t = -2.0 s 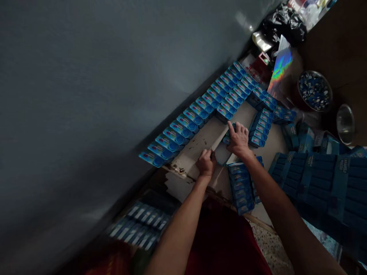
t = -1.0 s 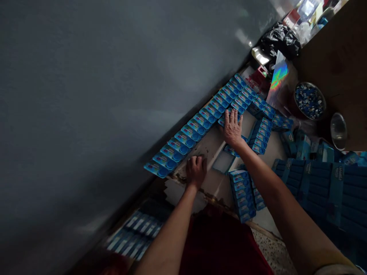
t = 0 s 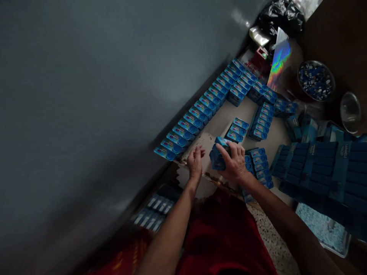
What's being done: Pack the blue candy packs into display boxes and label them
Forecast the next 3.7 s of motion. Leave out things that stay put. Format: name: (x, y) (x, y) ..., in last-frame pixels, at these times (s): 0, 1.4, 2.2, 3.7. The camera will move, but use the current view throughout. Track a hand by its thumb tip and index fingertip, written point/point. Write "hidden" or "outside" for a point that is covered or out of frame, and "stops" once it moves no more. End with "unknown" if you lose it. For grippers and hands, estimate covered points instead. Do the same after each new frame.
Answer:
bunch of blue candy packs: (220, 154) (228, 149) stops
filled blue candy display box: (261, 168) (261, 168) (261, 170) (264, 150)
left hand: (196, 147)/(202, 146) (220, 162)/(213, 149) (259, 158)/(251, 150) (262, 147)/(259, 137)
right hand: (216, 168)/(215, 146) (238, 153)/(240, 140) (270, 181)/(265, 177) (256, 161)/(251, 160)

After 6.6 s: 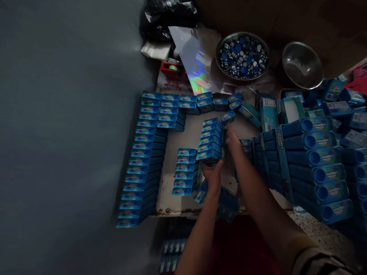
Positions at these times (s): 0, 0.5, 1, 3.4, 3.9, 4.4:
blue display box being filled with candy packs: (186, 172) (186, 172) (186, 172) (186, 172) (179, 180) outside
bunch of blue candy packs: (183, 184) (183, 184) (183, 184) (183, 184) (182, 185) (218, 232)
filled blue candy display box: hidden (202, 186) (247, 162) (241, 161) stops

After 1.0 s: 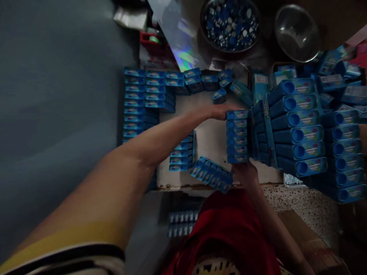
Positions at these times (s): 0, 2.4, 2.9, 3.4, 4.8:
blue display box being filled with candy packs: (182, 154) (182, 154) (180, 153) (172, 166) (264, 134)
bunch of blue candy packs: (179, 161) (179, 161) (177, 163) (201, 183) hidden
left hand: (242, 109)/(240, 113) (159, 142)/(159, 141) unknown
right hand: (245, 157)/(238, 160) (208, 174)/(211, 170) (180, 131)/(191, 135) (192, 237)/(215, 175) (212, 90)/(218, 91)

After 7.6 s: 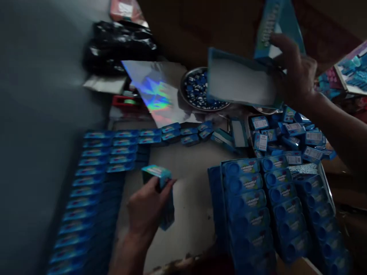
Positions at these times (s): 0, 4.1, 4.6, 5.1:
teal display box with white inside: (244, 79) (197, 202) stops
teal display box with white inside: (279, 31) (222, 239) stops
left hand: (174, 181)/(163, 191) (224, 164)/(227, 151) (224, 162)/(232, 148) (209, 160)/(223, 149)
right hand: (271, 71)/(267, 42) (257, 265)/(257, 239) (250, 269)/(257, 247) (253, 268)/(261, 241)

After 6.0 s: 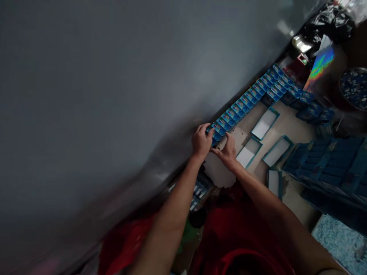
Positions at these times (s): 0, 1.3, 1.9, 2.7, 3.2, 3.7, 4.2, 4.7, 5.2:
bunch of blue candy packs: (215, 134) (274, 115) stops
bunch of blue candy packs: (230, 118) (230, 118) (230, 118) (228, 116) (257, 135) (261, 133) (261, 128) (263, 129) (260, 131)
left hand: (212, 129)/(210, 125) (254, 126)/(255, 120) (239, 128)/(240, 126) (223, 114)/(224, 114) (240, 135)/(239, 133) (252, 128)/(254, 126) (255, 129)/(255, 127) (263, 129)/(262, 115) (267, 125)/(263, 118)
right hand: (210, 146)/(225, 132) (269, 121)/(282, 105) (252, 119)/(259, 108) (220, 126)/(225, 109) (251, 143)/(254, 131) (256, 141)/(254, 131) (257, 135)/(265, 120) (257, 137)/(271, 125) (255, 140)/(268, 132)

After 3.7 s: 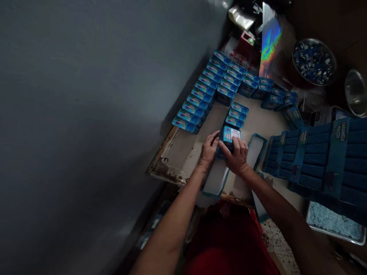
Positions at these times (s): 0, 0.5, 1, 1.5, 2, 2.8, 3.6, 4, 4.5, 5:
teal display box with white inside: (232, 134) (233, 130) (235, 131) (235, 131) (234, 128) (244, 117) (244, 118) (243, 133) (265, 148) (263, 150)
teal display box with white inside: (217, 176) (217, 176) (217, 176) (217, 176) (217, 176) (220, 173) (183, 169) (183, 169) (183, 169) (179, 170)
teal display box with white inside: (255, 151) (255, 151) (255, 151) (255, 151) (255, 151) (254, 147) (208, 168) stops
bunch of blue candy packs: (237, 115) (237, 115) (237, 115) (237, 115) (237, 115) (237, 115) (249, 106) (239, 122) (270, 137) (267, 139)
bunch of blue candy packs: (230, 138) (227, 133) (230, 134) (229, 137) (230, 137) (240, 126) (240, 127) (249, 145) (260, 158) (259, 160)
left hand: (217, 137)/(219, 132) (220, 139)/(221, 133) (230, 135)/(223, 118) (232, 131)/(226, 122) (225, 125)/(220, 122) (212, 168)/(212, 163) (239, 134)/(244, 141) (241, 121)/(234, 115) (265, 140)/(262, 126) (171, 173)/(160, 165)
right hand: (226, 152)/(219, 142) (225, 144)/(228, 124) (225, 147)/(237, 127) (226, 150)/(238, 134) (224, 144)/(243, 126) (244, 156)/(246, 155) (255, 93)/(255, 93) (254, 147)/(252, 151) (252, 166)/(249, 170) (177, 126)/(192, 102)

